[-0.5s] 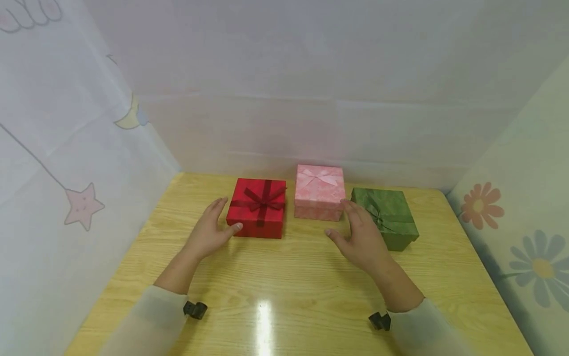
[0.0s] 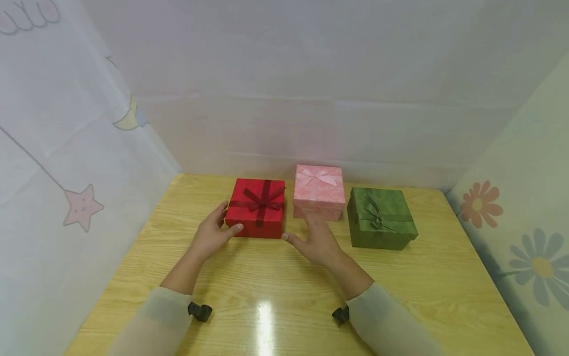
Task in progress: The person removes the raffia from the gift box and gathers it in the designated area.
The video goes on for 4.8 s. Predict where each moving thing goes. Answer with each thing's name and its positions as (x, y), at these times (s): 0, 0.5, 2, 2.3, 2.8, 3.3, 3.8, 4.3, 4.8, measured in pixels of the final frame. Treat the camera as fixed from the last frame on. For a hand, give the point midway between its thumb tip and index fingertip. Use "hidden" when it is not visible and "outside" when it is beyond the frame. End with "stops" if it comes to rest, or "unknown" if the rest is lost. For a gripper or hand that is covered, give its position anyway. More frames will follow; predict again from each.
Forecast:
red gift box lid with ribbon: (257, 201) (257, 201) (256, 193) (256, 189) (253, 185) (249, 185) (249, 183) (245, 187) (242, 196)
left hand: (228, 211) (229, 213) (228, 205) (227, 201) (222, 198) (220, 199) (214, 198) (210, 203) (207, 212)
right hand: (284, 221) (272, 217) (272, 207) (272, 202) (271, 199) (271, 197) (268, 200) (263, 213) (261, 213)

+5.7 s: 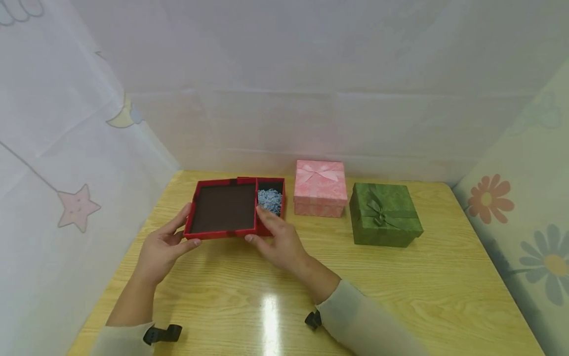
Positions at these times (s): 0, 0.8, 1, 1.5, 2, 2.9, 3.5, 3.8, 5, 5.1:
red gift box lid with ribbon: (222, 209) (201, 221) (194, 225) (184, 236) (187, 244) (191, 253) stops
left hand: (188, 224) (164, 239) (157, 244) (146, 252) (150, 258) (156, 264) (154, 263) (153, 255) (204, 217) (208, 214)
right hand: (244, 223) (224, 238) (218, 242) (207, 250) (207, 257) (209, 267) (209, 268) (211, 262) (235, 227) (237, 224)

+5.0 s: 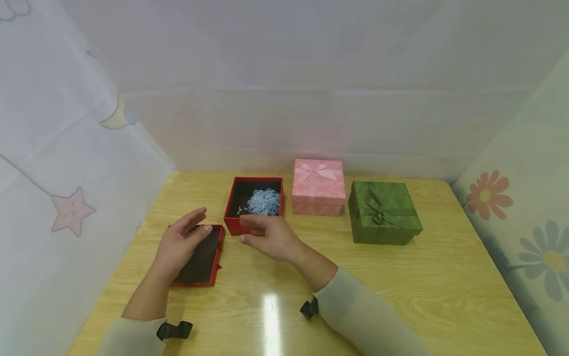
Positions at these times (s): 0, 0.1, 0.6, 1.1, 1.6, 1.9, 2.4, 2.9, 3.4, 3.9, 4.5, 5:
clump of light blue raffia: (263, 203) (263, 203) (263, 203) (263, 203) (263, 203) (257, 200) (254, 199) (251, 201) (249, 204) (248, 208) (246, 208) (248, 204)
left hand: (201, 218) (205, 215) (219, 209) (224, 208) stops
right hand: (232, 228) (235, 225) (249, 209) (252, 200) (247, 196) (245, 195) (243, 193) (240, 196) (242, 199) (247, 208) (243, 205) (241, 199)

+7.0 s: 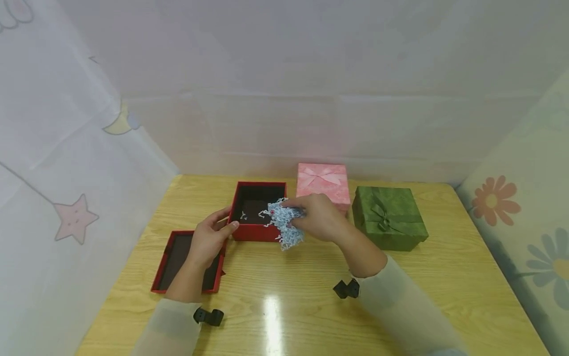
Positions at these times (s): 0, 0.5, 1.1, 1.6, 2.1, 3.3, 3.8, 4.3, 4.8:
clump of light blue raffia: (285, 222) (300, 230) (319, 242) (332, 250) (350, 263) (419, 278) (442, 270) (450, 270) (452, 271)
right hand: (279, 214) (293, 221) (310, 234) (325, 244) (343, 256) (414, 271) (438, 261) (446, 260) (445, 258)

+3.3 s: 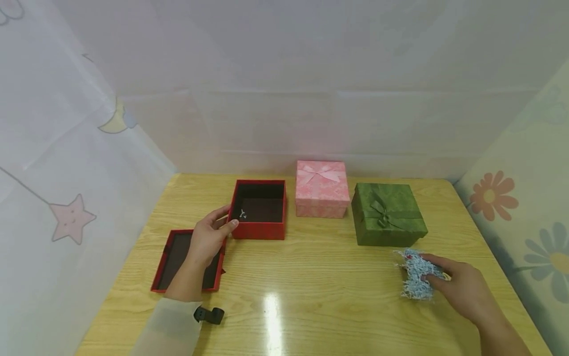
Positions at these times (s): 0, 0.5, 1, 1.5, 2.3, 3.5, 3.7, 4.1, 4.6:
clump of light blue raffia: (419, 274) (442, 266) (450, 266) stops
left hand: (227, 214) (228, 214) (227, 214) (227, 212) (231, 203) (269, 196) (273, 195) (287, 193) (296, 190)
right hand: (414, 267) (437, 256) (445, 255) (444, 254) (447, 237) (366, 203) (356, 201) (341, 198) (334, 193)

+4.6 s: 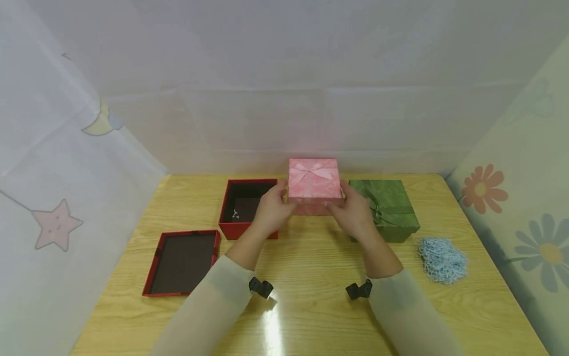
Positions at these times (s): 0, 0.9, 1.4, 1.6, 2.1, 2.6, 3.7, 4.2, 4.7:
left hand: (288, 189) (296, 193) (291, 190) (287, 185) (282, 182) (279, 186) (272, 192) stops
right hand: (327, 190) (320, 191) (325, 189) (330, 187) (333, 187) (333, 191) (337, 191) (340, 192) (336, 196)

